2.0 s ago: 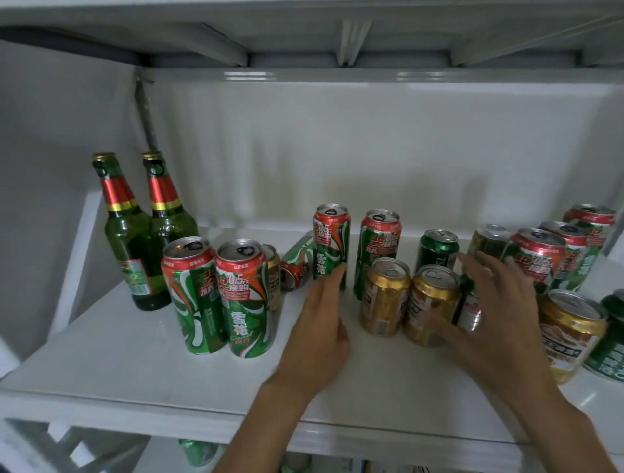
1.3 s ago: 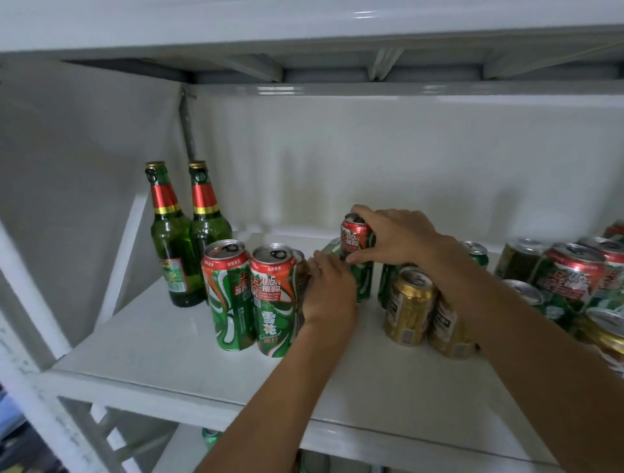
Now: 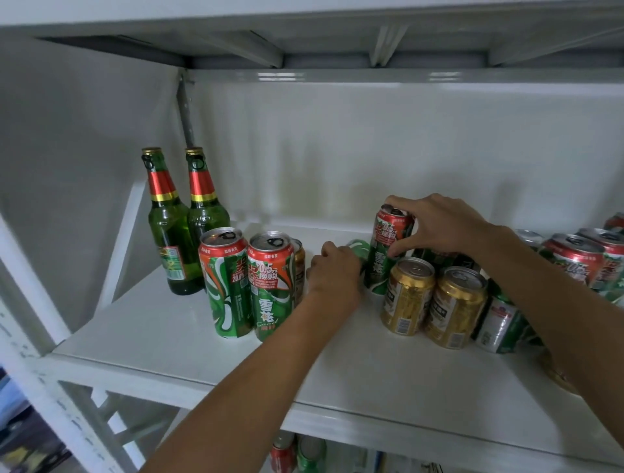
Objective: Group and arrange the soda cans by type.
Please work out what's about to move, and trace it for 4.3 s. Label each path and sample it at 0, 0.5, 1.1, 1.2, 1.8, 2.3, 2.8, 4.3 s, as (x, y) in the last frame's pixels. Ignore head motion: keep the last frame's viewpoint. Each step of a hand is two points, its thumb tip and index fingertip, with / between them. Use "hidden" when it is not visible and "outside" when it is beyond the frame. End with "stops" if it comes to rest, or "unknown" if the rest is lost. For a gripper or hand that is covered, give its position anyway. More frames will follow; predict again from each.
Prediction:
tall green and red can: (353, 257) (347, 265) (347, 254) (348, 253) (347, 245) stops
short gold can: (561, 371) (561, 371) (561, 371) (561, 371) (561, 371) (583, 355) (606, 339) (350, 321)
short green Tsingtao can: outside outside outside outside outside outside outside (405, 335)
left hand: (349, 282)/(336, 254) (367, 241)/(343, 220) (372, 220)/(353, 204) (372, 218)/(355, 206) (466, 290)/(471, 277) outside outside outside
right hand: (386, 256)/(385, 205) (383, 255)/(382, 208) (394, 207)/(402, 199) (400, 207)/(406, 218) outside outside outside outside

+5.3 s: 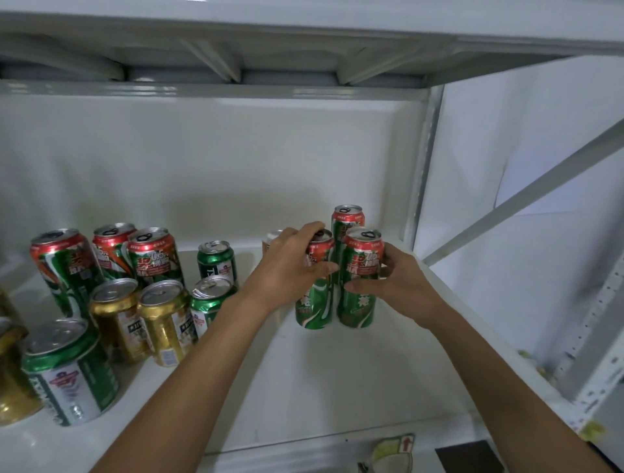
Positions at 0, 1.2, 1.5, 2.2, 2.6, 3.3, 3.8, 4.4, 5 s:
tall green and red can: (117, 257) (117, 257) (117, 257) (117, 257) (117, 257) (117, 257) (117, 257) (126, 259) (131, 263)
tall green and red can: (154, 262) (154, 262) (154, 262) (154, 262) (154, 262) (154, 262) (154, 262) (152, 261) (249, 208)
tall green and red can: (346, 229) (345, 229) (385, 248) (399, 284) (395, 277) (394, 273) (389, 269) stops
left hand: (335, 261)/(328, 225) (334, 267)/(330, 236) (337, 266)/(324, 223) (352, 280)/(325, 225) (346, 271)/(321, 223) (344, 279)/(310, 209) (117, 241)/(142, 204) (124, 262)/(137, 222) (130, 260)/(137, 217)
right hand: (348, 288)/(356, 250) (348, 238)/(342, 221) (378, 247)/(386, 218) (388, 281)/(402, 241) (375, 290)/(395, 238) (374, 287)/(393, 234) (240, 219)/(240, 193) (126, 273)/(157, 239) (214, 188)/(275, 137)

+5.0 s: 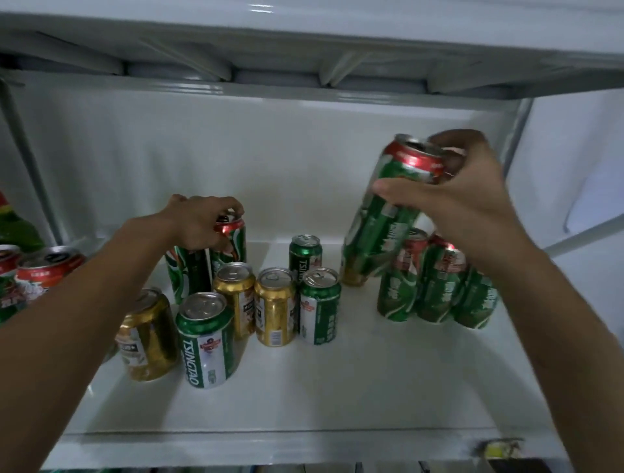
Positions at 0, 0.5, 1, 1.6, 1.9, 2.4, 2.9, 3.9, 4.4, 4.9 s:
tall green and red can: (187, 273) (187, 273) (187, 273) (187, 273) (187, 273) (187, 273) (187, 273) (191, 261) (193, 255) (467, 158)
tall green and red can: (228, 249) (230, 248) (229, 244) (232, 247) (236, 230) (404, 234) (426, 307) (419, 305) stops
tall green and red can: (392, 207) (518, 304) (517, 306) (516, 307) (518, 306) (515, 304) (515, 305) (518, 305) (520, 305) (524, 307)
left hand: (236, 246)/(240, 207) (238, 256)/(237, 216) (238, 247)/(237, 212) (242, 244)/(240, 209) (253, 225)/(245, 185) (423, 200)/(411, 158) (460, 292)/(445, 244) unknown
right hand: (378, 187)/(425, 142) (500, 288)/(560, 269) (494, 289)/(548, 269) (490, 313)/(535, 266) (489, 317)/(529, 280) (482, 325)/(517, 295) (480, 329)/(519, 299) unknown

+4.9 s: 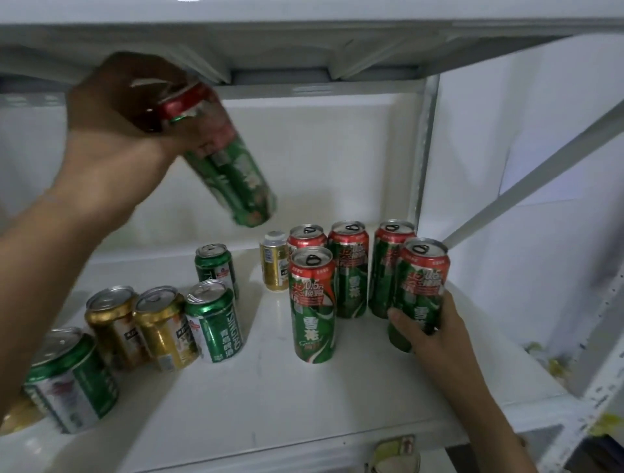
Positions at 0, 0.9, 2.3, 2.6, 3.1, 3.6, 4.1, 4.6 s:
tall green and red can: (219, 156) (387, 293) (356, 295) (355, 294) (354, 288) (353, 276) (351, 273) (351, 279)
tall green and red can: (313, 305) (313, 305) (305, 298) (306, 296) (308, 290) (310, 278) stops
tall green and red can: (418, 295) (425, 296) (404, 293) (403, 292) (399, 286) (394, 275) stops
tall green and red can: (304, 244) hidden (310, 240) (307, 239) (309, 235) (308, 226) stops
tall green and red can: (349, 269) hidden (350, 237) (349, 236) (349, 231) (345, 222) stops
tall green and red can: (389, 265) (389, 265) (391, 236) (391, 234) (390, 230) (382, 223) stops
left hand: (216, 120)/(187, 81) (397, 283)/(373, 248) (338, 322)/(309, 265) (337, 322)/(311, 267) (339, 312)/(310, 262) (345, 295)/(305, 243) (345, 292)/(304, 239) (336, 302)/(303, 242)
right hand: (392, 312)/(415, 282) (402, 307)/(422, 275) (371, 320)/(387, 264) (370, 320)/(386, 269) (363, 309)/(385, 260) (362, 296)/(378, 252) stops

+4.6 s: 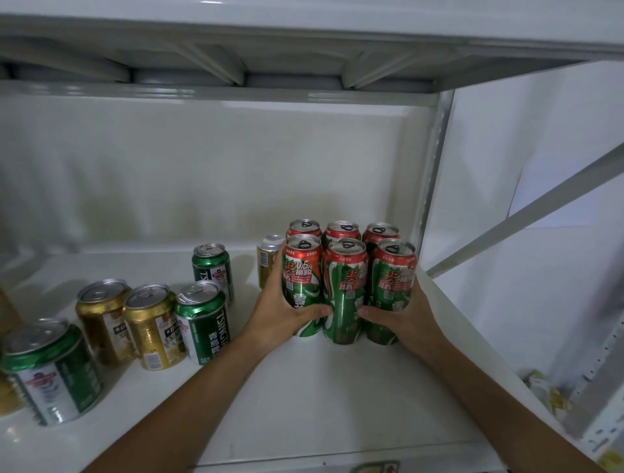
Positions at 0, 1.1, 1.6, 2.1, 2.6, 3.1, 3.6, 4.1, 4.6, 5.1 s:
left hand: (329, 313)/(301, 249) (332, 309)/(303, 253) (336, 284)/(287, 207) (342, 271)/(339, 250) (344, 266)/(335, 255) (350, 264)/(330, 241) (348, 263)/(330, 242) (301, 214)/(299, 198) (275, 246)/(298, 244) (270, 249)/(295, 248)
right hand: (357, 311)/(379, 265) (358, 315)/(386, 262) (367, 214)/(356, 206) (349, 237)/(320, 228) (351, 243)/(329, 223) (345, 236)/(324, 213) (341, 206)/(343, 213) (376, 328)/(392, 244) (359, 325)/(375, 273) (355, 319)/(371, 271)

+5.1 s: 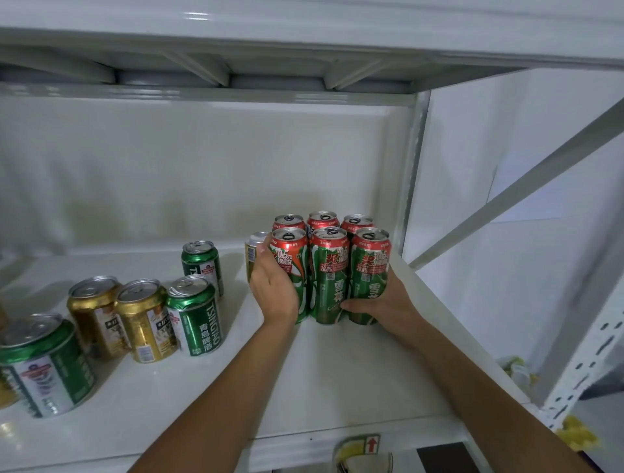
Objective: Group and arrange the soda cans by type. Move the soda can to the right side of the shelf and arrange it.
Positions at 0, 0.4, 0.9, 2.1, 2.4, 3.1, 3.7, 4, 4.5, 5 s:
tall green and red can: (289, 225) (289, 226) (290, 239) stops
left hand: (257, 243)/(282, 242) (256, 243)/(275, 239) (296, 295)/(272, 231) outside outside outside outside outside outside outside
right hand: (341, 309)/(355, 264) (342, 301)/(362, 252) (324, 307)/(335, 237) outside outside outside outside outside outside outside

